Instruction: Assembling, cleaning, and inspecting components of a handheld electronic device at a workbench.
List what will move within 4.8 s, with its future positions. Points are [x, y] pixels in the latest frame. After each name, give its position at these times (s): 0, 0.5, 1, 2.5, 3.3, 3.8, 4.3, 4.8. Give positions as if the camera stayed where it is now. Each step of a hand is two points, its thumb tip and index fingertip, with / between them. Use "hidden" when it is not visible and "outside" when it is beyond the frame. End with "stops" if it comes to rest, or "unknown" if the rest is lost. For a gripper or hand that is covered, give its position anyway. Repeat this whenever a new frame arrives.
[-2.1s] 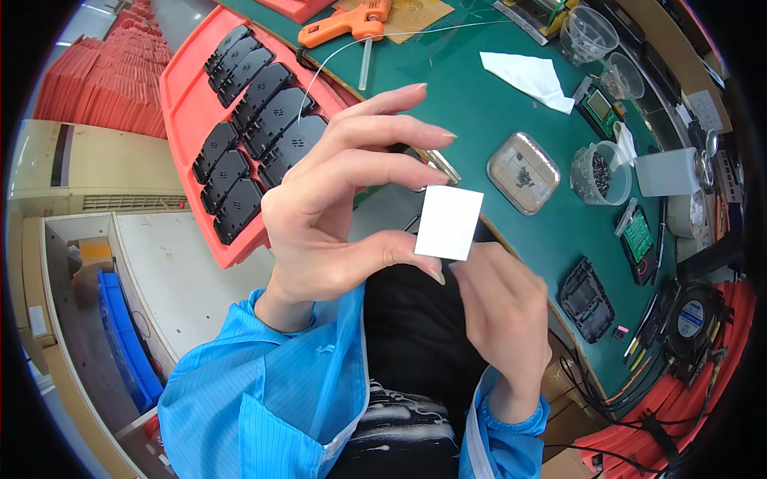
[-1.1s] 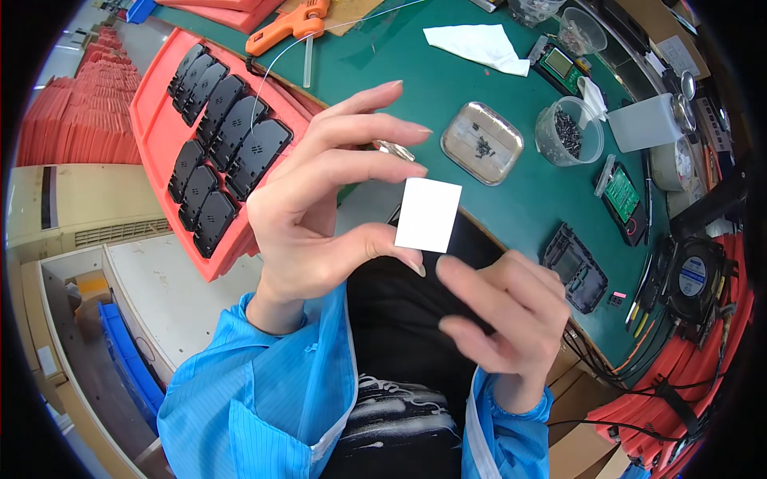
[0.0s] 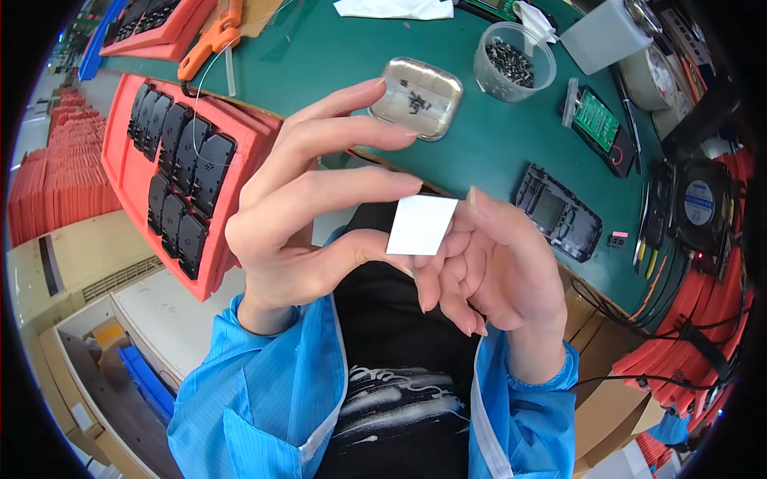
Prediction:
white LCD panel with yellow tape stripe: [422, 225] [440, 257] [459, 286] [294, 272] [321, 278] [310, 263] [329, 214] [331, 228]
left hand: [414, 255]/[401, 186] [432, 270]/[436, 234] [433, 302]/[477, 233] [412, 301]/[438, 217] [403, 282]/[407, 202] [367, 260]/[364, 185] [315, 237]/[273, 184] [333, 261]/[313, 195]
right hand: [475, 180]/[416, 257] [475, 224]/[421, 268] [475, 311]/[465, 265] [318, 336]/[299, 213] [334, 344]/[330, 233] [324, 311]/[312, 217] [348, 187]/[338, 219] [353, 171]/[346, 245]

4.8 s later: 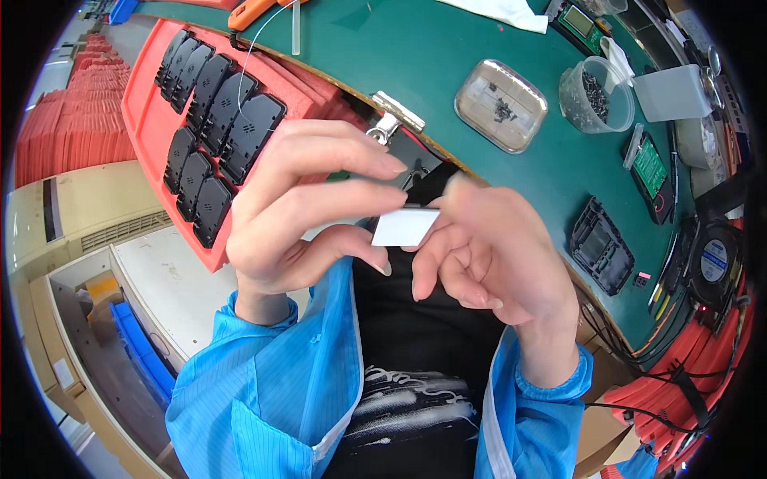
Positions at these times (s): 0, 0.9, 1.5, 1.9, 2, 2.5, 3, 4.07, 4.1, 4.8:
white LCD panel with yellow tape stripe: [405, 226] [423, 227] [459, 244] [477, 255] [485, 260] [559, 316] [626, 267] [592, 246] stops
left hand: [397, 262]/[398, 188] [415, 289]/[410, 172] [434, 283]/[446, 203] [451, 275]/[476, 222] [451, 278]/[479, 227] [503, 295]/[542, 180] [551, 268]/[608, 201] unknown
right hand: [446, 171]/[410, 245] [484, 198]/[422, 244] [489, 181]/[430, 256] [493, 207]/[433, 255] [492, 222]/[437, 261] [543, 334]/[557, 291] [610, 288]/[648, 265] [575, 276]/[611, 241] stops

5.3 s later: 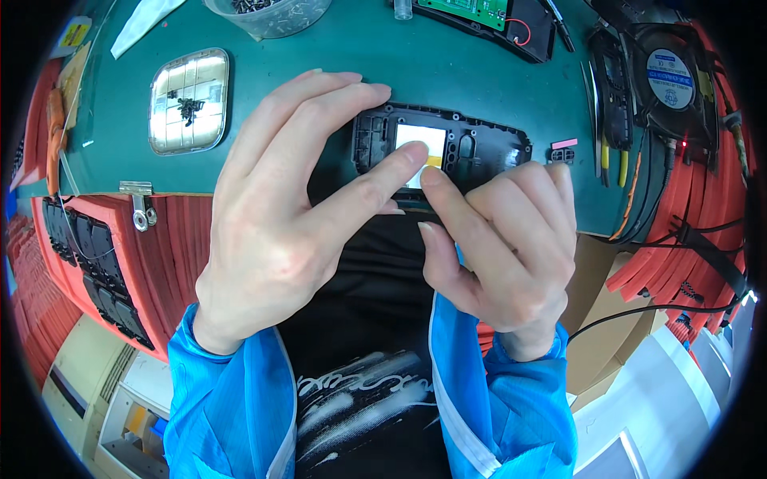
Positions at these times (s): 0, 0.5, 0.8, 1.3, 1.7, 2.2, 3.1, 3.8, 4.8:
pink connector strip: [564, 144] [564, 144] [554, 142] [578, 139] [466, 271] [376, 290] [370, 290] [383, 276] [457, 163]
left hand: [370, 206]/[420, 151] [362, 203]/[408, 147] [375, 214]/[401, 136] [345, 233]/[362, 168] [382, 272]/[375, 220] [337, 299]/[306, 276] [342, 317]/[320, 278] [278, 243]/[255, 230] [389, 221]/[410, 165]
right hand: [441, 227]/[439, 179] [587, 171]/[597, 158] [573, 140]/[578, 143] [588, 149]/[590, 151] [482, 262]/[511, 272] [383, 292]/[419, 278] [354, 291]/[389, 282] [410, 269]/[427, 276] [456, 191]/[477, 197]

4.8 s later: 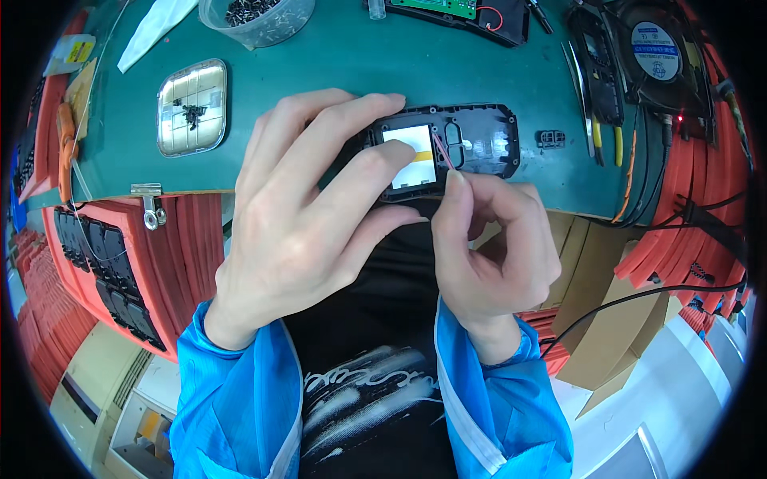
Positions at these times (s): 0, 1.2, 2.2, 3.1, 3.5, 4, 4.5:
pink connector strip: [443, 150] [437, 166] [434, 153] hidden hidden hidden hidden
left hand: [383, 210]/[396, 153] [382, 206]/[434, 142] [369, 198]/[412, 82] [391, 205]/[420, 103] [372, 188]/[395, 82] [375, 190]/[399, 88] [380, 191]/[406, 88]
right hand: [445, 177]/[464, 180] [440, 180]/[451, 170] [439, 179]/[440, 130] [527, 186]/[536, 162] [548, 140]/[566, 136] [562, 146]/[568, 149] [551, 149]/[559, 139]

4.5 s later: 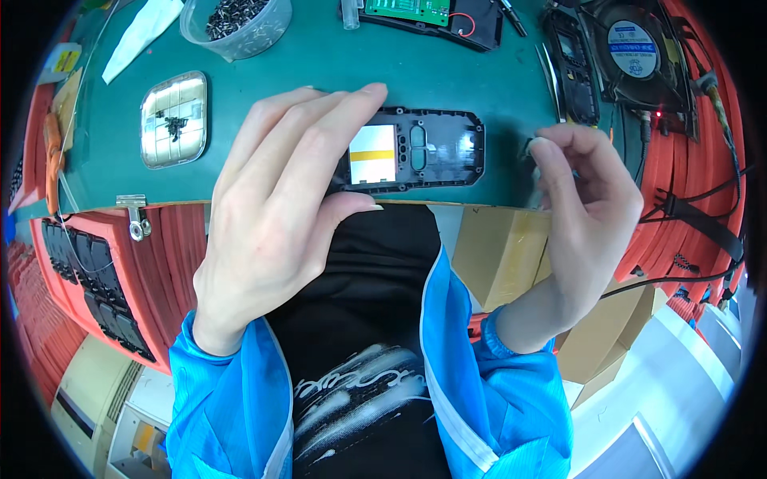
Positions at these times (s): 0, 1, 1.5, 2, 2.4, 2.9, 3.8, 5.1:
small black rubber button pad: [526, 148] [415, 140] [414, 141] [413, 137] [416, 139] stops
black back housing with green circuit board: [424, 14] [424, 14] [424, 14] [424, 14] [424, 14] [424, 14] outside [423, 29]
left hand: [354, 197]/[374, 96] [352, 200]/[373, 97] [354, 200]/[372, 97] [351, 197]/[373, 92] [354, 198]/[374, 90] [353, 197]/[375, 91] [332, 83]/[330, 21] [346, 66]/outside
right hand: [523, 148]/[531, 138] [433, 134]/[438, 123] [460, 172]/[438, 144] [470, 178]/[427, 144] [472, 178]/[429, 147] [491, 167]/[442, 139] outside outside

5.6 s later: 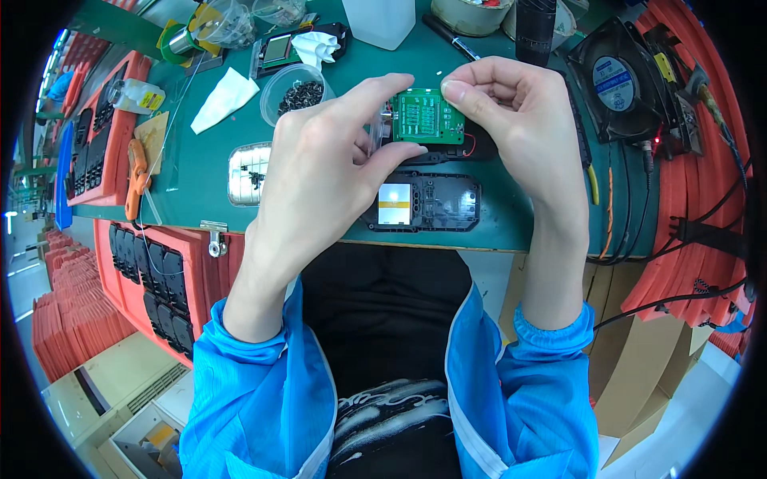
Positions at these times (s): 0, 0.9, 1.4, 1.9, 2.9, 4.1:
black back housing with green circuit board: [431, 121] [423, 119] [422, 114] [404, 125] [425, 118] [426, 115]
crumpled white wipe: [315, 48] [315, 48] [315, 48] [344, 37] [435, 16] [442, 66]
left hand: [397, 148]/[407, 82] [406, 145]/[398, 83] [410, 141]/[399, 84] [414, 143]/[400, 100] [412, 147]/[406, 92] [409, 142]/[404, 85]
right hand: [449, 84]/[446, 85] outside outside [303, 39]/[319, 29] outside [466, 106]/[429, 58]

